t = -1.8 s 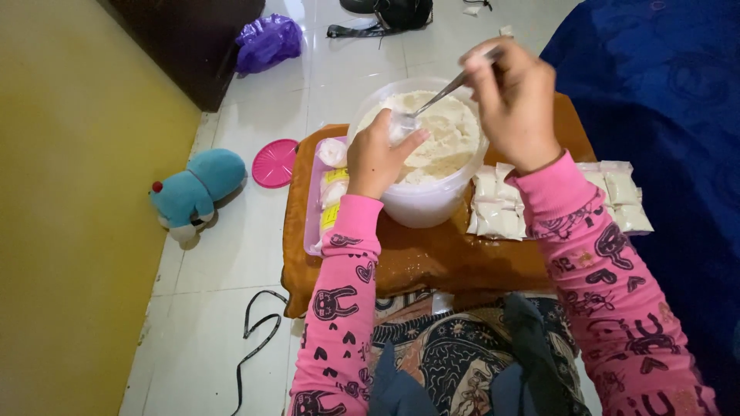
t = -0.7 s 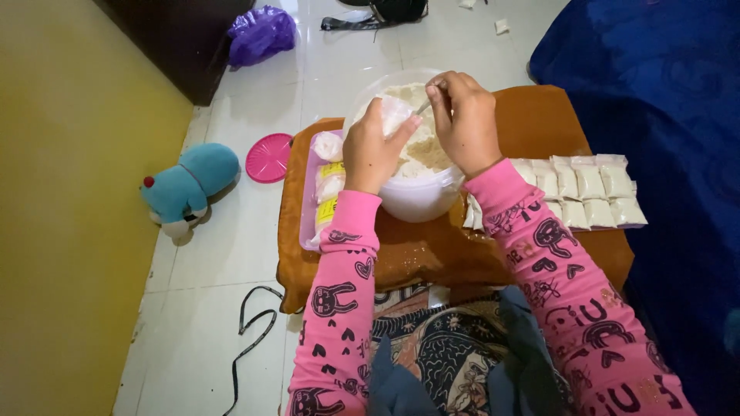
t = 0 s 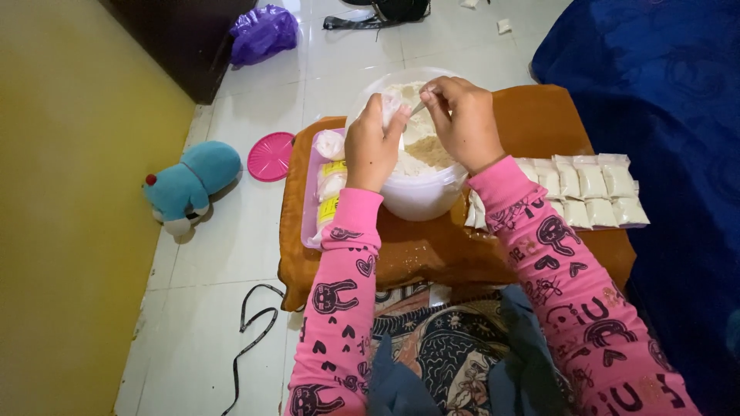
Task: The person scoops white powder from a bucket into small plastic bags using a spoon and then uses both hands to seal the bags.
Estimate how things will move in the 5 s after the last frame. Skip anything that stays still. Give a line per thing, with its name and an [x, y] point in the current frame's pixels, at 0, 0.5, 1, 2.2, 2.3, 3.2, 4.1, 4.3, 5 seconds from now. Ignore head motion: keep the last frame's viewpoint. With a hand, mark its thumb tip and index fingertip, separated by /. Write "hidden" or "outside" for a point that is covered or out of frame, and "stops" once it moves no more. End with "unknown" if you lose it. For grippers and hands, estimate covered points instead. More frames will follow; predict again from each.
metal spoon: [422, 105] [432, 103] [437, 102] [481, 59] [483, 55] [457, 64] [427, 102] stops
left hand: [405, 109]/[390, 118] [415, 113]/[386, 115] [415, 114]/[387, 117] [417, 121]/[387, 124] [418, 121]/[387, 127] [407, 116]/[392, 112] [407, 112]/[388, 110] [412, 114]/[383, 108] [413, 114]/[382, 113]
right hand: [428, 97]/[426, 92] [443, 87]/[441, 88] [451, 82]/[449, 86] [531, 19]/[526, 25] [534, 8]/[530, 18] [484, 40]/[481, 41] [434, 90]/[434, 88] [435, 90]/[435, 90] [440, 93]/[440, 94]

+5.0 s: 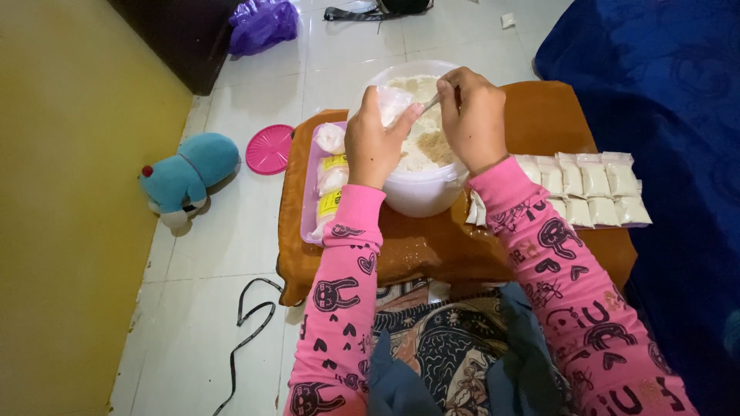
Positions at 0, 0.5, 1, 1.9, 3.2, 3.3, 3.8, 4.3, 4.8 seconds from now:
metal spoon: [434, 101] [443, 96] [445, 95] [485, 52] [467, 51] [451, 67] [429, 94] [426, 91] [418, 104]
small clear plastic bag: [392, 106] [393, 106] [393, 107] [399, 106] [394, 107] [393, 107] [387, 104] [381, 103] [372, 103]
left hand: [417, 107]/[386, 106] [418, 107]/[387, 111] [419, 107]/[387, 110] [421, 116]/[389, 120] [414, 109]/[388, 103] [416, 111]/[387, 103] [405, 103]/[385, 99] [410, 102]/[380, 99] [392, 94]/[374, 104]
right hand: [445, 86]/[445, 87] [463, 72]/[461, 76] [464, 72]/[463, 75] [538, 13]/[533, 19] [504, 26]/[501, 27] [478, 48]/[474, 48] [441, 80]/[439, 79] [434, 82]/[430, 84] [429, 95]/[428, 91]

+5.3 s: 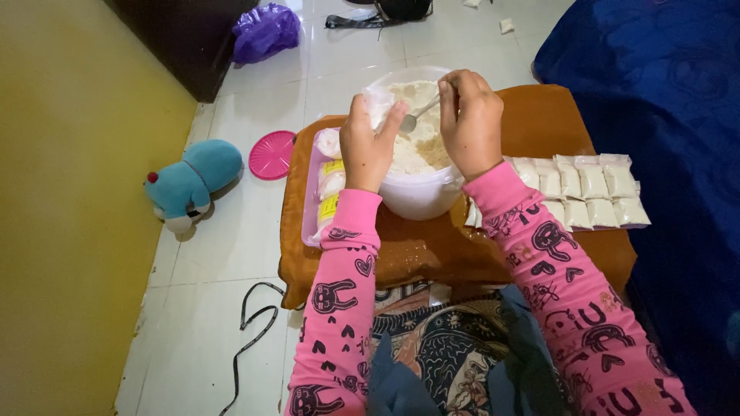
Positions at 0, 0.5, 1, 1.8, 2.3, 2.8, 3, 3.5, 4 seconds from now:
metal spoon: [428, 106] [424, 113] [430, 107] [477, 71] [452, 74] [455, 61] [449, 68] [436, 98] [437, 99]
small clear plastic bag: [378, 110] [383, 111] [383, 111] [396, 110] stops
left hand: [403, 106]/[380, 114] [406, 107]/[384, 119] [407, 108]/[383, 119] [415, 116]/[387, 116] [417, 123]/[388, 116] [409, 114]/[389, 111] [407, 113]/[394, 110] [416, 114]/[384, 110] [415, 115]/[385, 113]
right hand: [445, 86]/[445, 86] [441, 92]/[441, 93] [450, 83]/[450, 88] [515, 36]/[515, 41] [489, 36]/[487, 40] [489, 35]/[489, 39] [483, 44]/[481, 46] [448, 79]/[448, 81] [449, 80]/[449, 83]

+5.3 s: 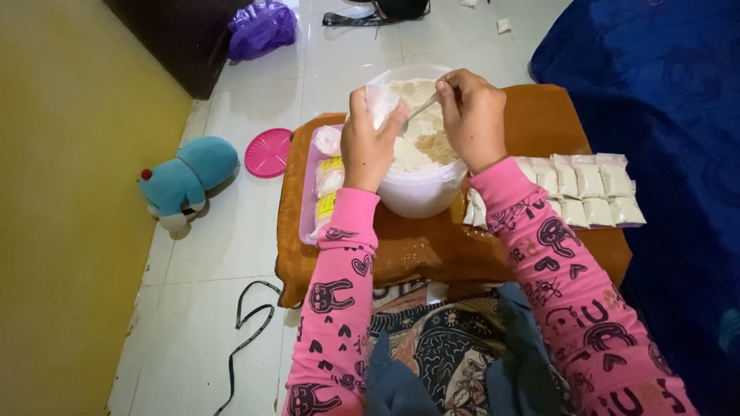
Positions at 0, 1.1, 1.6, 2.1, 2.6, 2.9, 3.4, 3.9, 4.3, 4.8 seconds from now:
metal spoon: [425, 104] [479, 57] [441, 80] [443, 77] [424, 102] [429, 100] [439, 92] [481, 60] [453, 74] [442, 76]
small clear plastic bag: [380, 105] [396, 108] [396, 116] [386, 114] [384, 109] [386, 109] [388, 112] [398, 112] [398, 116] [393, 116]
left hand: [403, 109]/[373, 94] [419, 121]/[386, 121] [418, 122]/[388, 120] [397, 110]/[385, 111] [406, 111]/[382, 111] [408, 112]/[382, 113] [411, 115]/[381, 110] [420, 124]/[387, 122] [421, 124]/[389, 123] [411, 117]/[385, 124]
right hand: [442, 85]/[444, 86] [531, 12]/[524, 21] [459, 54]/[461, 56] [470, 51]/[467, 51] [436, 84]/[438, 85] [443, 80]/[443, 81] [462, 68]/[460, 72] [525, 15]/[524, 21] [492, 30]/[494, 34] [466, 53]/[468, 58]

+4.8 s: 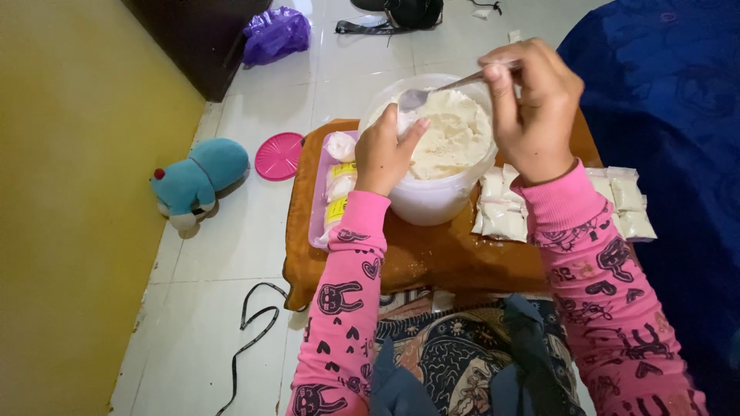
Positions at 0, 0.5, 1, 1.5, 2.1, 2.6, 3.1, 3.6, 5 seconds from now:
metal spoon: [460, 82] [451, 98] [446, 105] [446, 107] [439, 111] [445, 108] [449, 105] [487, 72] [445, 96]
right hand: [485, 60]/[487, 65] [472, 75]/[471, 79] [459, 88]/[459, 89] [460, 89]/[460, 90] [453, 95]/[451, 96] [461, 92]/[459, 93] [467, 85]/[466, 89] [534, 34]/[533, 41] [464, 73]/[466, 77]

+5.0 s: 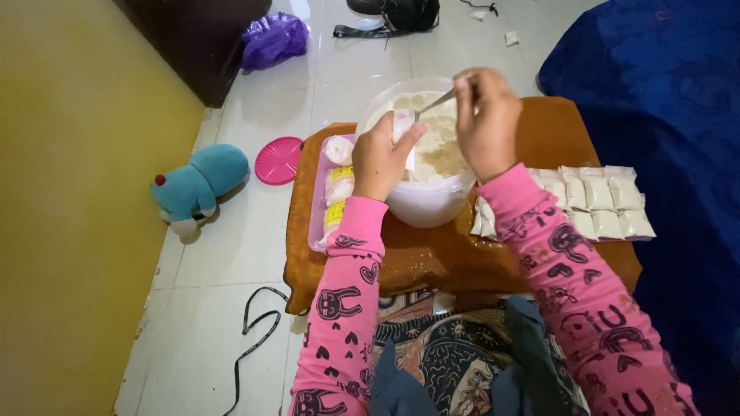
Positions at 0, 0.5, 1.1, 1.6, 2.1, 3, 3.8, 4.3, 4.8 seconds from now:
metal spoon: [439, 101] [434, 113] [437, 110] [435, 115] [443, 110] [470, 86] [442, 103] [464, 74] [427, 114]
right hand: [458, 78]/[459, 82] [447, 92]/[445, 98] [453, 88]/[449, 93] [445, 95]/[445, 100] [461, 91]/[461, 92] [506, 54]/[501, 58] [465, 76]/[465, 79] [503, 50]/[496, 55] [434, 103]/[434, 106]

